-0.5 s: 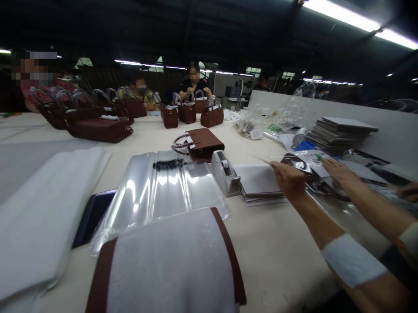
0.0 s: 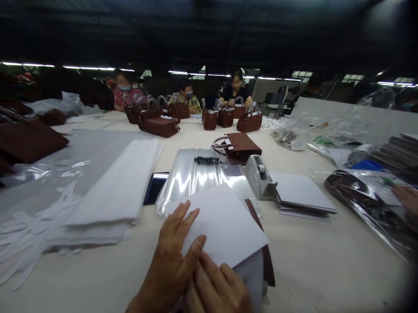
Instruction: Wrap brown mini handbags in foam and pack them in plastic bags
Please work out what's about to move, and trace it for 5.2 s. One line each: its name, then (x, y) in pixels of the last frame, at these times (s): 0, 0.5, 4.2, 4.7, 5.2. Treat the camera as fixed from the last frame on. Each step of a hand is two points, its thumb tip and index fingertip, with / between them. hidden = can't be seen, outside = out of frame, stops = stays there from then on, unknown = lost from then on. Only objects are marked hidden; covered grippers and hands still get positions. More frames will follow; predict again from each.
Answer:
brown mini handbag: (225, 261) (225, 261) (214, 227) (215, 219) (217, 209)
white foam wrap sheet: (248, 278) (248, 278) (217, 214) (220, 211) (225, 207)
white cardboard sheet: (222, 226) (218, 244) hidden hidden (219, 207)
white cardboard sheet: (300, 190) (300, 190) (201, 224) (211, 218) (222, 212)
left hand: (196, 238)/(198, 213) (205, 244)/(214, 220) unknown

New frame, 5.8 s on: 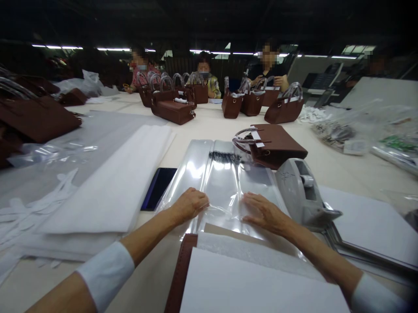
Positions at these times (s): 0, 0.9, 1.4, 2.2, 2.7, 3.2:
left hand: (208, 205)/(208, 206) (213, 193)/(209, 197) (220, 189)/(217, 191) (227, 190)/(221, 191) (231, 196)/(230, 201) (239, 196)/(236, 196)
right hand: (244, 219)/(240, 201) (251, 196)/(254, 205) (252, 191)/(258, 197) (246, 190)/(246, 190) (244, 200)/(243, 196) (245, 199)/(254, 201)

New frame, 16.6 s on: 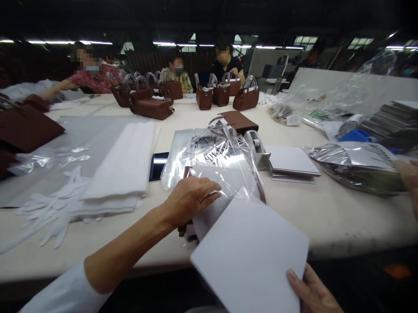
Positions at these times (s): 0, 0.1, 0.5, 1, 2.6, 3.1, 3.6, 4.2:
brown mini handbag: (219, 207) (221, 210) (225, 207) (220, 203) (229, 217) (220, 193) (218, 196) (217, 193)
white foam wrap sheet: (219, 198) (215, 179) (222, 203) (231, 235) (226, 243) (220, 211) (218, 217) (215, 219)
white cardboard sheet: hidden (247, 245) (235, 205) (229, 195) (232, 201) (221, 177) (220, 182) (219, 180)
clear plastic bag with black logo: (216, 170) (218, 171) (222, 168) (216, 171) (229, 176) (219, 167) stops
left hand: (219, 195)/(220, 190) (220, 197)/(221, 194) (214, 212)/(222, 207) (217, 229)/(222, 217) (176, 219)/(178, 203) (173, 200)/(180, 192) unknown

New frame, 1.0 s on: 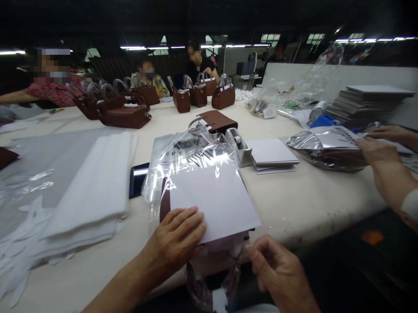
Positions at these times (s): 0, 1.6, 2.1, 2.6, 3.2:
brown mini handbag: (204, 213) (218, 223) (206, 200) (205, 202) (202, 200)
white foam wrap sheet: (219, 246) (218, 253) (208, 219) (208, 225) (204, 228)
white cardboard sheet: (212, 202) (219, 206) (204, 183) (205, 187) (203, 186)
clear plastic bag with black logo: (196, 178) (213, 180) (200, 173) (205, 169) (203, 170)
left hand: (204, 242)/(207, 228) (160, 238)/(162, 219) (153, 219)/(162, 207) unknown
right hand: (247, 242)/(252, 252) (249, 240)/(253, 229) (241, 210)/(242, 211) (240, 211)/(238, 214) (240, 222)/(235, 221)

